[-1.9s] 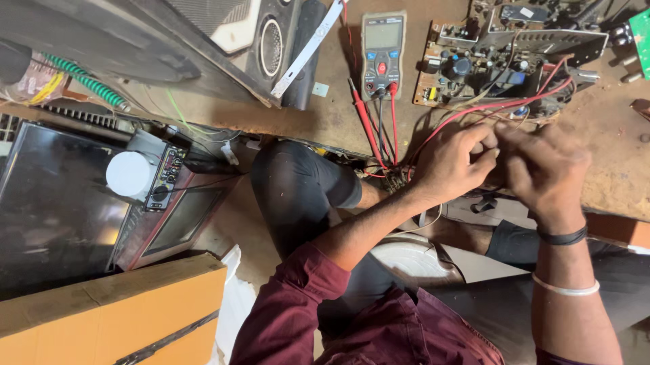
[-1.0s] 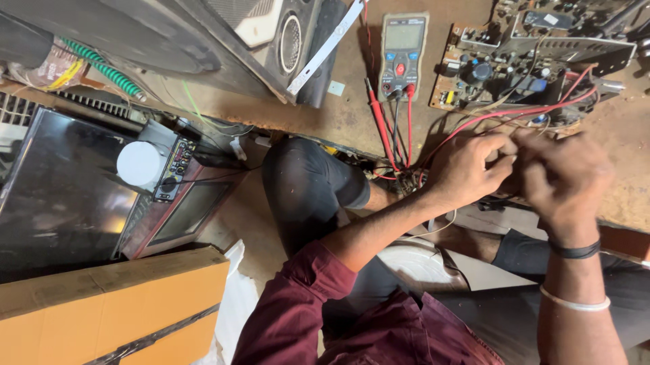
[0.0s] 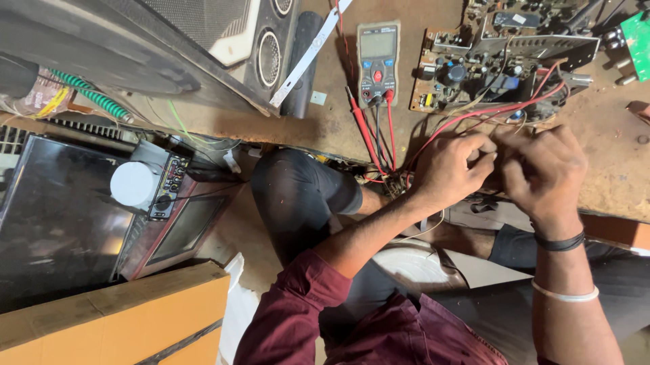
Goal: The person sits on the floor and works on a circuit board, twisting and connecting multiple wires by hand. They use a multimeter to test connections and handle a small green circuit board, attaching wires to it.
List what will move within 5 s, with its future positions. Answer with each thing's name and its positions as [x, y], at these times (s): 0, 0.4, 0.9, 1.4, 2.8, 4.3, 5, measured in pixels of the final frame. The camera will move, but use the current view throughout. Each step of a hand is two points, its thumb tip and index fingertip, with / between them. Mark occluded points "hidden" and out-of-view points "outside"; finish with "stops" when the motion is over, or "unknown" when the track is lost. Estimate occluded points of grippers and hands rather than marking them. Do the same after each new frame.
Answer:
right hand: [519, 152]/[510, 134] [513, 160]/[505, 135] [523, 152]/[513, 133] [534, 150]/[525, 130] [528, 158]/[522, 134] [517, 150]/[521, 147] [514, 150]/[519, 145]

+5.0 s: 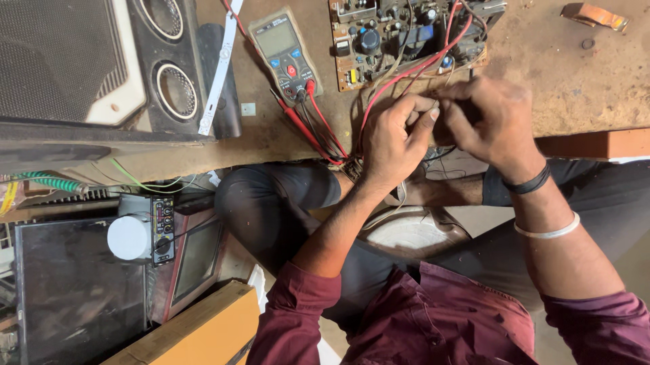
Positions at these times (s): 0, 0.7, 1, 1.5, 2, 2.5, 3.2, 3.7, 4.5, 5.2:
thin off-white wire: [403, 200] [400, 197] [400, 196] [400, 199] [398, 197] [397, 196] [403, 185] stops
right hand: [446, 101]/[449, 95] [442, 108]/[446, 104] [449, 94]/[454, 93] [450, 93]/[456, 88] [458, 84]/[456, 82] [445, 97]/[444, 92] [444, 96]/[446, 92] [443, 94]/[448, 86] [445, 88]/[449, 78] [444, 92]/[448, 90]

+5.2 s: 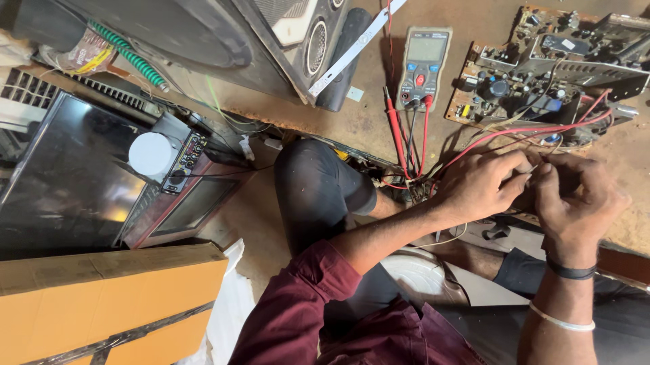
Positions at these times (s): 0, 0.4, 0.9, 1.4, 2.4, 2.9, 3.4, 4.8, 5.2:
thin off-white wire: [464, 230] [461, 235] [484, 211] [510, 183] [519, 187] [517, 186] [501, 217] [505, 223] [497, 230]
left hand: [527, 179]/[525, 169] [523, 181]/[517, 173] [502, 193]/[497, 187] [507, 197]/[497, 191] [506, 203]/[509, 186] [502, 199]/[489, 191] [533, 174]/[525, 160] [525, 201]/[522, 190] [517, 204]/[504, 194]
right hand: [549, 169]/[553, 170] [541, 168]/[546, 169] [547, 165]/[553, 166] [553, 166]/[561, 167] [553, 171]/[558, 162] [548, 177]/[557, 169] [564, 169]/[568, 170] [553, 198]/[564, 190] [535, 203]/[542, 192]

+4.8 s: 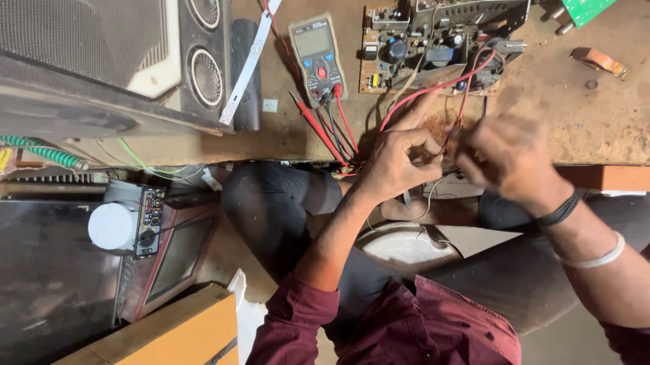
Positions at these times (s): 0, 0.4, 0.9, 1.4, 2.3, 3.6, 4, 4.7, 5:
thin red wire: [462, 105] [462, 105] [462, 105] [462, 105] [462, 105] [429, 139] [423, 142] [422, 137] [428, 131]
thin off-white wire: [433, 189] [429, 197] [428, 195] [424, 200] [435, 192] stops
small red blade tool: hidden hidden hidden hidden [531, 128] [441, 152] [446, 154] [454, 157] [445, 158]
left hand: [439, 163]/[433, 154] [434, 167]/[419, 163] [431, 170]/[420, 170] [432, 177]/[417, 174] [430, 174]/[429, 149] [412, 178]/[406, 183] [413, 181]/[407, 192] [411, 176]/[404, 191] [410, 173]/[403, 190]
right hand: [462, 151]/[466, 141] [452, 160]/[452, 147] [459, 155]/[456, 140] [462, 154]/[454, 137] [538, 142]/[538, 136] [450, 157]/[447, 146] [450, 147]/[446, 139] [464, 165]/[458, 156] [454, 164]/[444, 152]

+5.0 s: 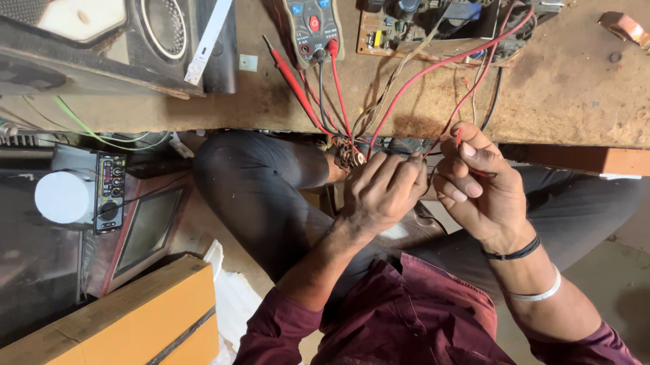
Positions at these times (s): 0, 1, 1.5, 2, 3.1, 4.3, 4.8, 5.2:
thin red wire: [457, 109] [446, 118] [437, 111] [449, 92] [454, 91] [451, 93] [450, 95] [455, 101]
small red blade tool: [459, 138] [479, 143] [490, 146] hidden hidden hidden hidden hidden
left hand: [416, 154]/[408, 173] [419, 172]/[417, 175] [396, 158]/[399, 148] [399, 150]/[408, 148] [405, 163]/[410, 148] [397, 161]/[407, 157] [411, 163]/[408, 150] [409, 162]/[409, 154]
right hand: [468, 146]/[459, 131] [423, 170]/[424, 157] [496, 159]/[503, 141] [439, 146]/[428, 117] [443, 126]/[454, 130] [459, 132]/[443, 121] [450, 135]/[436, 121] [435, 163]/[420, 146]

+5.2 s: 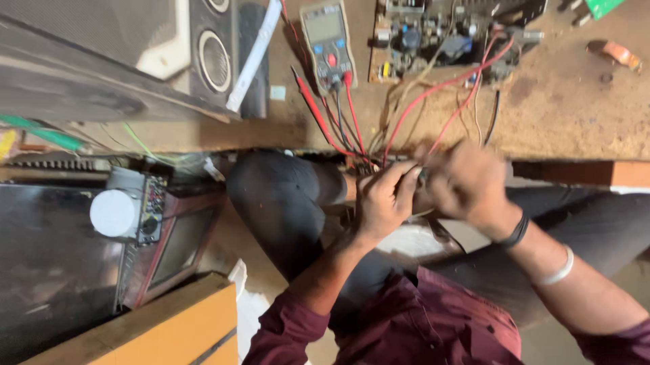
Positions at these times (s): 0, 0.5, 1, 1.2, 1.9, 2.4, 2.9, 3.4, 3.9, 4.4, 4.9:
thin red wire: [453, 117] [458, 104] [466, 112] [475, 105] [477, 82] [488, 71] [474, 77] [437, 129] [437, 129] hidden hidden
small red blade tool: hidden hidden [458, 170] [463, 188] [520, 123] [524, 77] [508, 84] [500, 89] [509, 87] [534, 76] hidden
left hand: [415, 169]/[415, 163] [418, 172]/[421, 161] [431, 166]/[439, 166] [453, 136]/[468, 140] [459, 109]/[467, 101] [461, 113]/[465, 113] [453, 133]/[451, 97] [488, 26]/[470, 30] [508, 34]/[487, 28] [526, 19]/[495, 39] [511, 60]/[511, 40]
right hand: [439, 170]/[424, 155] [459, 137]/[446, 118] [463, 173]/[464, 162] [467, 191]/[467, 180] [524, 126]/[524, 120] [527, 86]/[529, 68] [511, 89]/[513, 80] [508, 95]/[506, 86] [515, 94]/[518, 82] [542, 97]/[538, 95] [437, 328]/[438, 332]

